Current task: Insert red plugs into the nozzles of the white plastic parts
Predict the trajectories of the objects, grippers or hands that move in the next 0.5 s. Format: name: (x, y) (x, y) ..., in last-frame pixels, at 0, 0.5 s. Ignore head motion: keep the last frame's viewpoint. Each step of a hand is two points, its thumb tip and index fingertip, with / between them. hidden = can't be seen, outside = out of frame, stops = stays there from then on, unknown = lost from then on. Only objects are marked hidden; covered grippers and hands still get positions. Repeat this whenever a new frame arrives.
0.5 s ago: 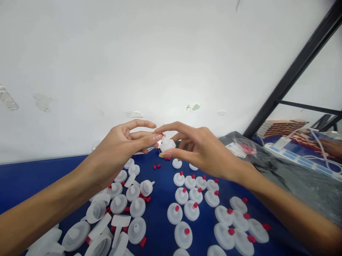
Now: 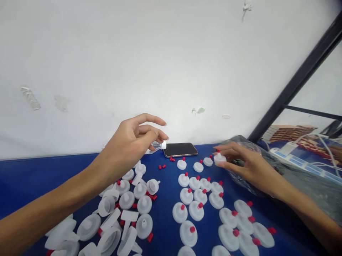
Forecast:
white plastic nozzle cap: (220, 159) (220, 173)
small red plug: (218, 151) (218, 167)
left hand: (165, 130)/(165, 127) (168, 179)/(165, 175)
right hand: (217, 162)/(215, 151) (218, 175)/(218, 169)

